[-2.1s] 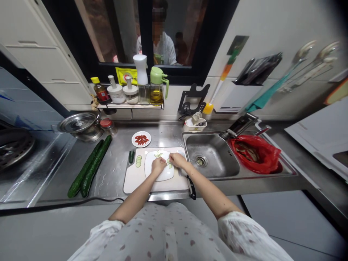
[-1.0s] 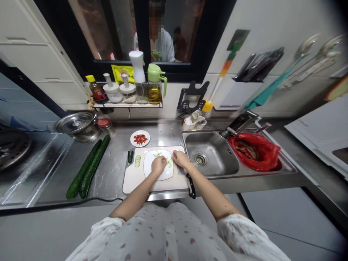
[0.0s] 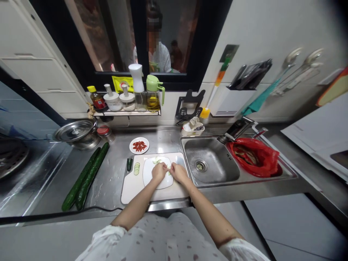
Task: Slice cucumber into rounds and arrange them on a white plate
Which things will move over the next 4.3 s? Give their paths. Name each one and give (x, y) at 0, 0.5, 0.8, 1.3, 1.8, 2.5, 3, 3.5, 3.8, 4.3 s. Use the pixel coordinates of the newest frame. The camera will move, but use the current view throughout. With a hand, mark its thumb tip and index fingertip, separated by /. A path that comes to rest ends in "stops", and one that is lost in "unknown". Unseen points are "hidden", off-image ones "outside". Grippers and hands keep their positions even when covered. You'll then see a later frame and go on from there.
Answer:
thin cucumber slice: (136, 173) (136, 173) (136, 173) (136, 173) (135, 173) (136, 171) (151, 169) (155, 166) (153, 167) (152, 170)
left hand: (167, 169)/(166, 168) (166, 169)/(166, 167) (166, 168)/(165, 166) (147, 171)/(147, 170) (135, 173)/(132, 171) (138, 171)/(136, 170) (150, 167)/(147, 161) (147, 165)/(151, 163) (149, 163)/(154, 163) (152, 168)/(150, 160)
right hand: (169, 169)/(172, 169) (169, 169)/(171, 170) (168, 170)/(170, 171) (167, 174)/(167, 175) (167, 176)/(167, 177) (169, 178)/(169, 179) (158, 167)/(157, 165) (159, 163)/(158, 165) (158, 166)/(156, 166) (157, 172)/(154, 170)

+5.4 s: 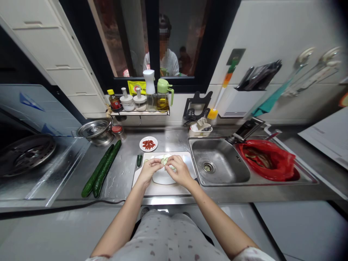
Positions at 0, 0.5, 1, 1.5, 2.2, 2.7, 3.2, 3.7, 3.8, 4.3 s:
thin cucumber slice: (164, 162) (164, 162) (165, 168) (165, 175) stops
left hand: (164, 165)/(162, 162) (165, 165)/(162, 162) (166, 169)/(163, 167) (163, 176)/(164, 170) (162, 177)/(164, 174) stops
right hand: (166, 166)/(165, 167) (166, 165)/(167, 168) (168, 171)/(167, 173) (168, 177)/(168, 179) (167, 178)/(167, 179) stops

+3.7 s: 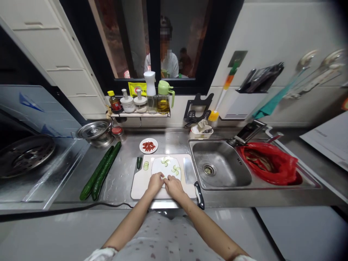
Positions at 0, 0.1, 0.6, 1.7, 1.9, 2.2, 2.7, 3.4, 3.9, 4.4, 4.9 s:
thin cucumber slice: (146, 168) (146, 168) (146, 168) (146, 168) (146, 168) (145, 167) (145, 167) (158, 162) (164, 164) (165, 159) (164, 161)
left hand: (161, 180)/(164, 177) (162, 180)/(164, 177) (162, 179)/(164, 177) (145, 171)/(145, 169) (145, 169)/(143, 167) (146, 168)/(144, 166) (145, 169)/(144, 167) (156, 161)/(155, 158) (163, 162)/(160, 156) (163, 158)/(167, 165) (165, 162)/(164, 160)
right hand: (167, 183)/(164, 182) (167, 183)/(165, 181) (167, 183)/(165, 181) (173, 181)/(171, 181) (174, 181)/(172, 182) (174, 183)/(172, 184) (174, 183)/(172, 184) (172, 167)/(170, 165) (166, 161)/(166, 163) (169, 160)/(168, 161) (167, 163)/(167, 164)

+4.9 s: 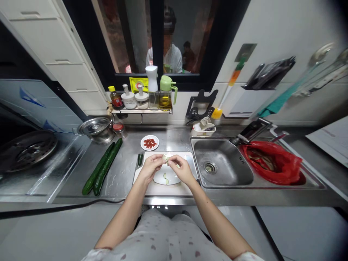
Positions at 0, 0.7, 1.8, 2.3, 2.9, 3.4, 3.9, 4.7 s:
thin cucumber slice: (165, 159) (166, 159) (165, 176) stops
left hand: (167, 160)/(165, 158) (167, 160)/(164, 156) (161, 177)/(162, 174) (162, 178)/(163, 177) (165, 176)/(163, 176) stops
right hand: (169, 161)/(168, 162) (169, 162)/(170, 164) (168, 174)/(167, 175) (168, 175)/(167, 176) (168, 176)/(167, 175) (171, 175)/(170, 174) (171, 176)/(171, 175) (169, 175)/(168, 176)

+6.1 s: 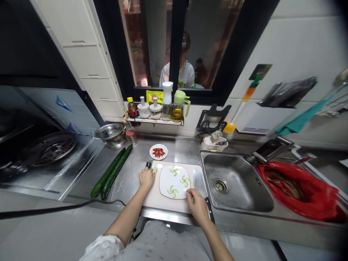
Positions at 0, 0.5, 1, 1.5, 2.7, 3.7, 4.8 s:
thin cucumber slice: (154, 172) (155, 170) (172, 184) (172, 186) (171, 170) (170, 169) (165, 177)
left hand: (154, 172)/(152, 170) (153, 171)/(154, 171) (172, 184)/(171, 182) (173, 185)/(172, 184) (172, 173)/(170, 173) (170, 171)/(168, 168) (164, 180)/(163, 176)
right hand: (188, 192)/(186, 194) (187, 192)/(185, 194) (174, 187)/(172, 186) (174, 184)/(174, 187) (174, 175)/(171, 174) (170, 172)/(171, 176) (167, 180)/(166, 182)

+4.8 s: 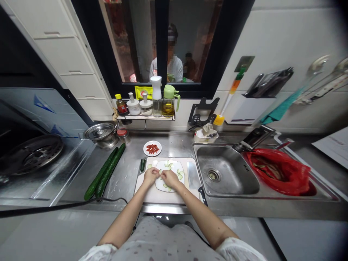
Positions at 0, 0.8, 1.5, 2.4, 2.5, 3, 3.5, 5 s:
left hand: (160, 175)/(159, 172) (158, 172)/(160, 171) (158, 171)/(159, 169) (158, 171)/(160, 170) (158, 172)/(160, 170) (158, 171)/(159, 169) (158, 171)/(159, 169) (150, 166)/(149, 165)
right hand: (162, 175)/(162, 177) (162, 174)/(160, 172) (162, 175)/(161, 174) (162, 177)/(161, 177) (162, 176)/(161, 176) (162, 176)/(161, 175) (161, 176)/(160, 175) (187, 180)/(184, 179)

